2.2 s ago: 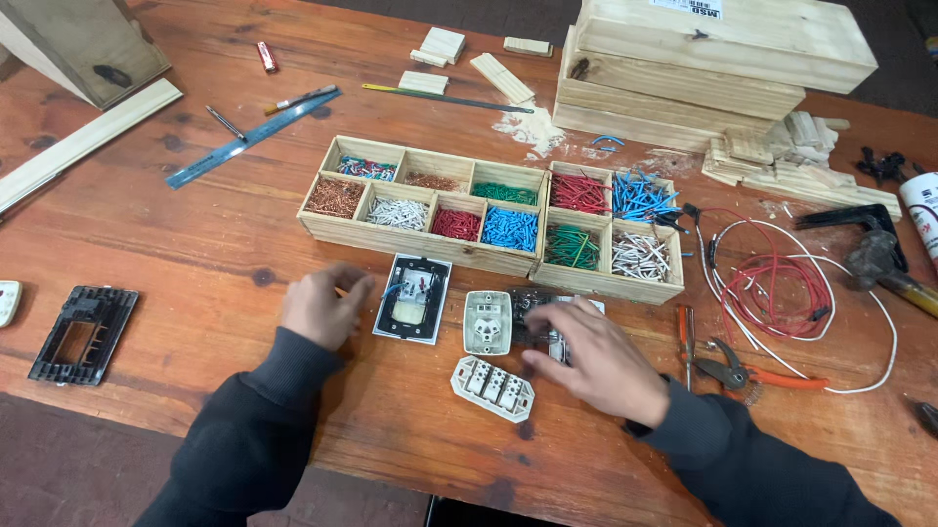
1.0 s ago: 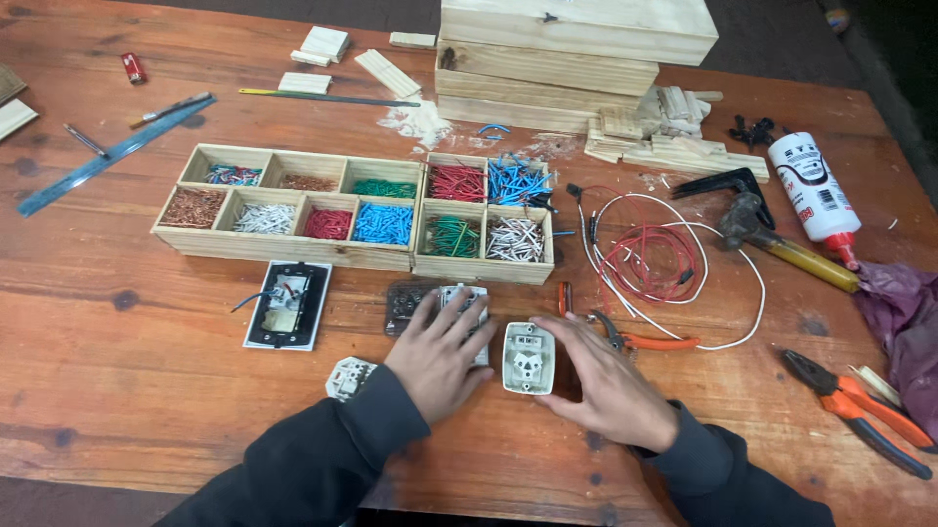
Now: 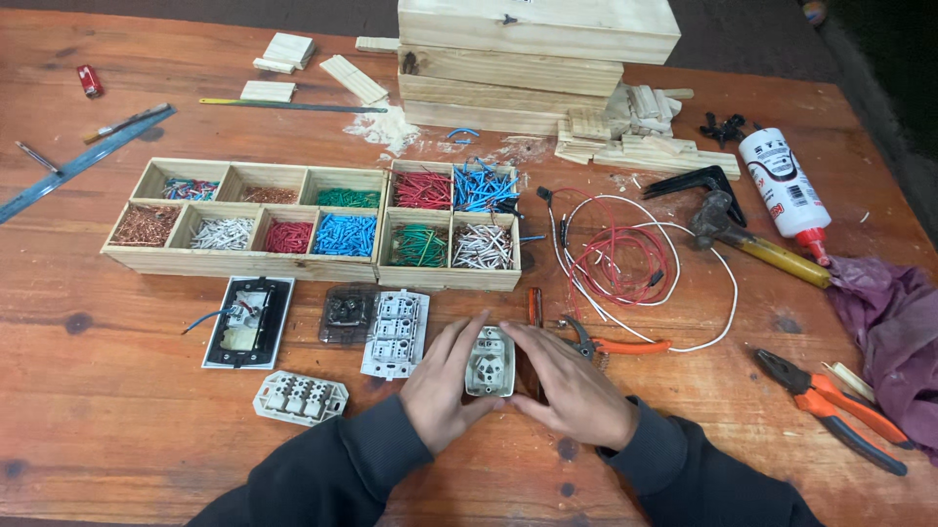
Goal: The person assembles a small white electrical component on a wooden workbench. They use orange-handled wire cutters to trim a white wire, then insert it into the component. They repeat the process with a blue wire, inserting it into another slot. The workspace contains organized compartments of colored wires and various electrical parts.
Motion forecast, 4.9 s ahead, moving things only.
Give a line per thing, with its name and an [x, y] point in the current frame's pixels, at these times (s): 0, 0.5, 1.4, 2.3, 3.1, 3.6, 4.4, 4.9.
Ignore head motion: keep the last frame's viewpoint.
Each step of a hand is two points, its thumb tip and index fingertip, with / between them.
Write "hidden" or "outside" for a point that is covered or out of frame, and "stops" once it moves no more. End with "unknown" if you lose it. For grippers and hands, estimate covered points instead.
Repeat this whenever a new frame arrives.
orange-handled cutting shears: [598, 346] [608, 344] [587, 369] [587, 369] [587, 369] [583, 370] [598, 388] [527, 368]
long coiled white wire: [648, 274] [648, 274] [650, 272] [647, 280] [630, 288] stops
left hand: [505, 402]/[485, 312] [491, 380]/[483, 318] [489, 375]/[485, 322] [489, 372]/[487, 322] [537, 339]/[546, 326] [484, 333]/[511, 302] [457, 329]/[462, 286] [461, 332]/[461, 286]
right hand: [505, 402]/[503, 325] [546, 370]/[538, 354] [591, 310]/[603, 298] [596, 315]/[604, 312] [535, 342]/[534, 347] [570, 439]/[598, 335] [627, 443]/[600, 375] [529, 419]/[514, 379]

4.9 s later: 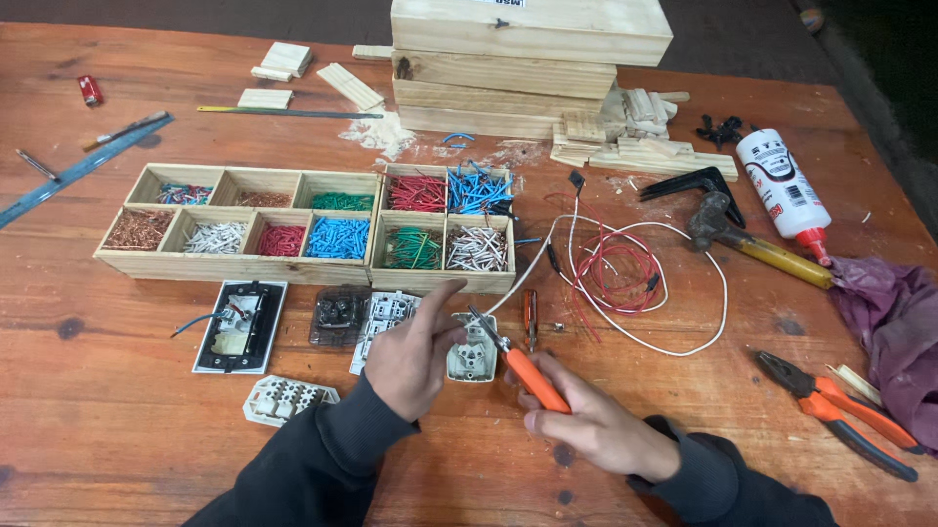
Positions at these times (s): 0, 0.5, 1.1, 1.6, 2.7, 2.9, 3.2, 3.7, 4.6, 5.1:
orange-handled cutting shears: [525, 369] [523, 366] [521, 376] [552, 339] [541, 377] [524, 385] [520, 386] [515, 389] [512, 394] [522, 398]
left hand: [457, 332]/[456, 284] [454, 318]/[469, 321] [464, 317]/[473, 333] [456, 313]/[477, 328] [463, 333]/[457, 333] [467, 335]/[464, 333] [464, 328]/[460, 340] [469, 341]/[467, 341] [465, 344]/[465, 337] [466, 346]/[475, 348]
right hand: [526, 420]/[512, 379] [512, 409]/[519, 394] [516, 422]/[524, 415] [537, 385]/[509, 334] [533, 418]/[544, 377] [517, 423]/[528, 389] [515, 425]/[530, 392] [512, 426]/[529, 396] [516, 437]/[524, 400] [520, 433]/[524, 400]

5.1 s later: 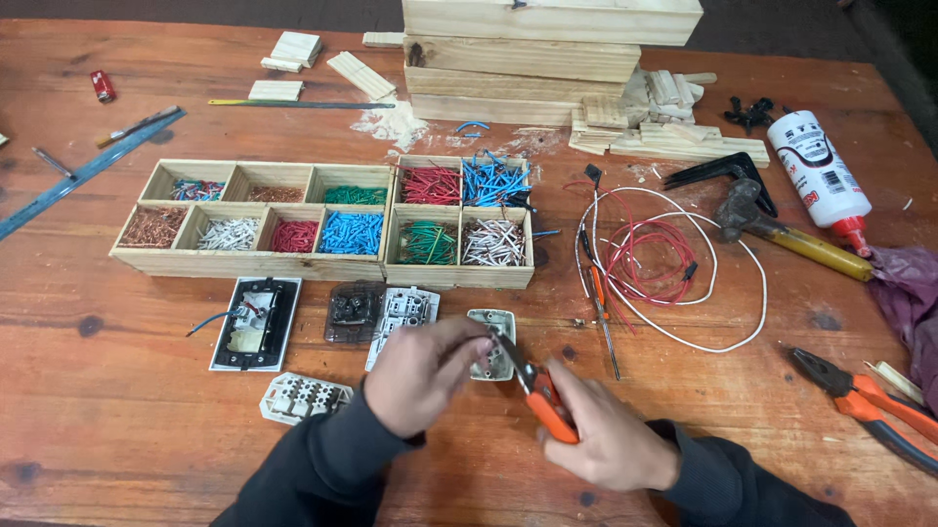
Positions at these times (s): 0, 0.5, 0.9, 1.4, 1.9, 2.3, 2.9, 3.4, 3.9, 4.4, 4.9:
left hand: [484, 344]/[494, 346] [465, 350]/[490, 337] [487, 336]/[496, 354] [481, 340]/[489, 356] [495, 344]/[483, 341] [488, 342]/[492, 366] [490, 337]/[496, 361] [483, 324]/[498, 349] [495, 343]/[495, 356] [490, 347]/[492, 338] [495, 339]/[496, 362]
right hand: [539, 432]/[544, 398] [533, 431]/[532, 399] [542, 425]/[549, 410] [538, 429]/[541, 400] [535, 428]/[540, 404] [536, 436]/[535, 399] [546, 448]/[541, 428] [548, 430]/[551, 396] [544, 436]/[552, 405] [538, 438]/[544, 405] [539, 425]/[545, 398]

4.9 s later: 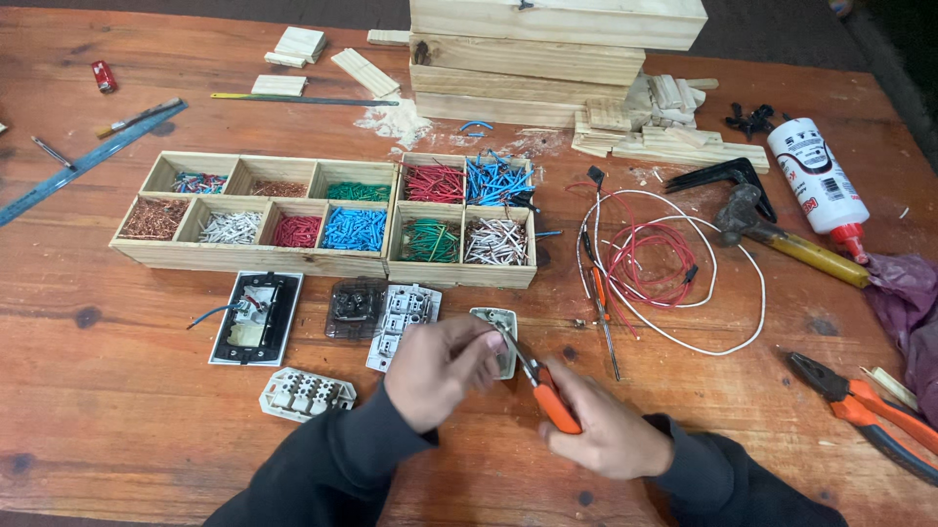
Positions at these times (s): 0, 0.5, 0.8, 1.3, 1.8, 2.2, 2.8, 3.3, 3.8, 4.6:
orange-handled cutting shears: [545, 391] [539, 389] [545, 396] [538, 384] [548, 408] [557, 383] [569, 423] [595, 427] stops
short white wire piece: [497, 326] [497, 324] [503, 346] [498, 321] [501, 346] [503, 335] [491, 321] [499, 328] [506, 341] [518, 350]
thin orange-handled screwdriver: [602, 315] [602, 315] [602, 315] [602, 315] [602, 315] [602, 315] [602, 315] [602, 315] [602, 315] [608, 275]
left hand: [499, 337]/[500, 360] [493, 340]/[497, 329] [500, 354]/[506, 372] [497, 337]/[493, 328] [502, 355]/[503, 381] [500, 339]/[505, 365] [487, 327]/[495, 323] [494, 331]/[500, 330] [502, 342]/[506, 346] [510, 348]/[519, 352]
right hand: [540, 424]/[547, 397] [533, 428]/[537, 403] [543, 430]/[544, 396] [535, 423]/[542, 396] [544, 441]/[540, 418] [554, 448]/[533, 415] [580, 460]/[566, 387] [570, 359]/[562, 327] [551, 248]/[550, 241] [591, 320]/[595, 314]

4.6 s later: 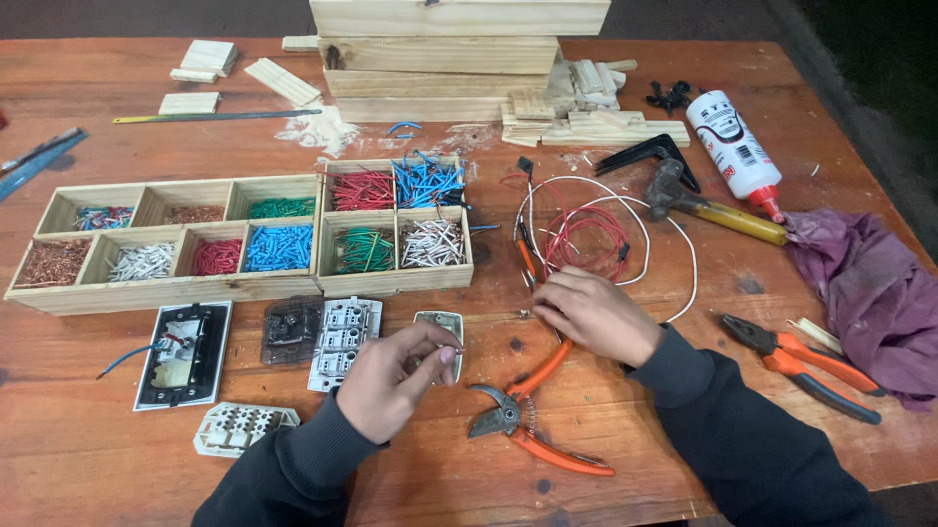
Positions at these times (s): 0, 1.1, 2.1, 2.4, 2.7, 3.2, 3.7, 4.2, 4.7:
short white wire piece: [457, 351] [479, 360] [452, 340] [364, 265] [348, 245] [338, 253] [359, 299] [395, 338] [411, 344]
thin orange-handled screwdriver: [531, 266] [467, 279] stops
left hand: [449, 351]/[459, 354] [471, 362]/[477, 369] [443, 338]/[456, 341] [353, 267]/[370, 260] [343, 245]/[354, 237] [332, 252]/[344, 246] [346, 301]/[367, 281] [387, 332]/[397, 297] [401, 352]/[404, 314]
right hand: [532, 310]/[536, 304] [591, 316]/[591, 313] [565, 341]/[566, 338] [476, 306]/[477, 297] [420, 261]/[426, 253] [387, 243]/[382, 240] [383, 313]/[371, 293] [406, 334]/[401, 335] [423, 342]/[422, 331]

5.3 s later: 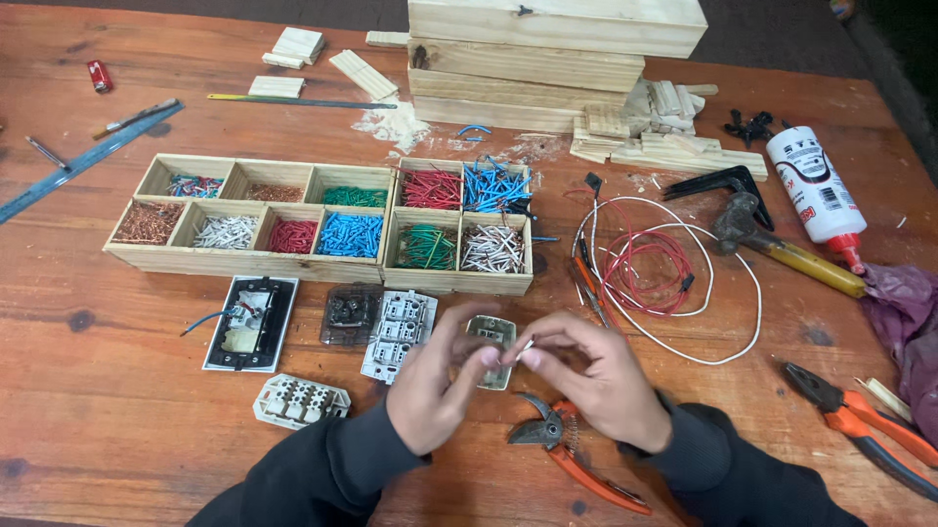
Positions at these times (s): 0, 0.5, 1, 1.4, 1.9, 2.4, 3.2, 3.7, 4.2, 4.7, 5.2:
small white socket housing: [490, 350] [490, 350] [490, 350] [490, 350] [490, 350] [490, 353] [514, 364] [520, 383] [500, 363] [503, 373] [504, 375]
short white wire piece: [525, 350] [510, 362] [507, 356] [511, 365] [521, 354] [513, 352] [524, 353] [543, 357] [529, 359] [511, 359] [512, 361]
left hand: [494, 353]/[496, 311] [505, 366]/[502, 354] [492, 356]/[490, 352] [492, 361]/[491, 361] [484, 352]/[484, 346] [489, 396]/[486, 305] [534, 413]/[503, 322] [517, 453]/[521, 338] [521, 412]/[491, 327] [525, 425]/[495, 337] [523, 424]/[497, 340]
right hand: [525, 357]/[515, 348] [517, 367]/[508, 367] [517, 362]/[519, 355] [524, 364]/[527, 373] [538, 355]/[539, 358] [523, 355]/[524, 348] [535, 366]/[532, 356] [558, 378]/[555, 360] [579, 384]/[539, 359] [551, 384]/[524, 360] [555, 384]/[526, 361]

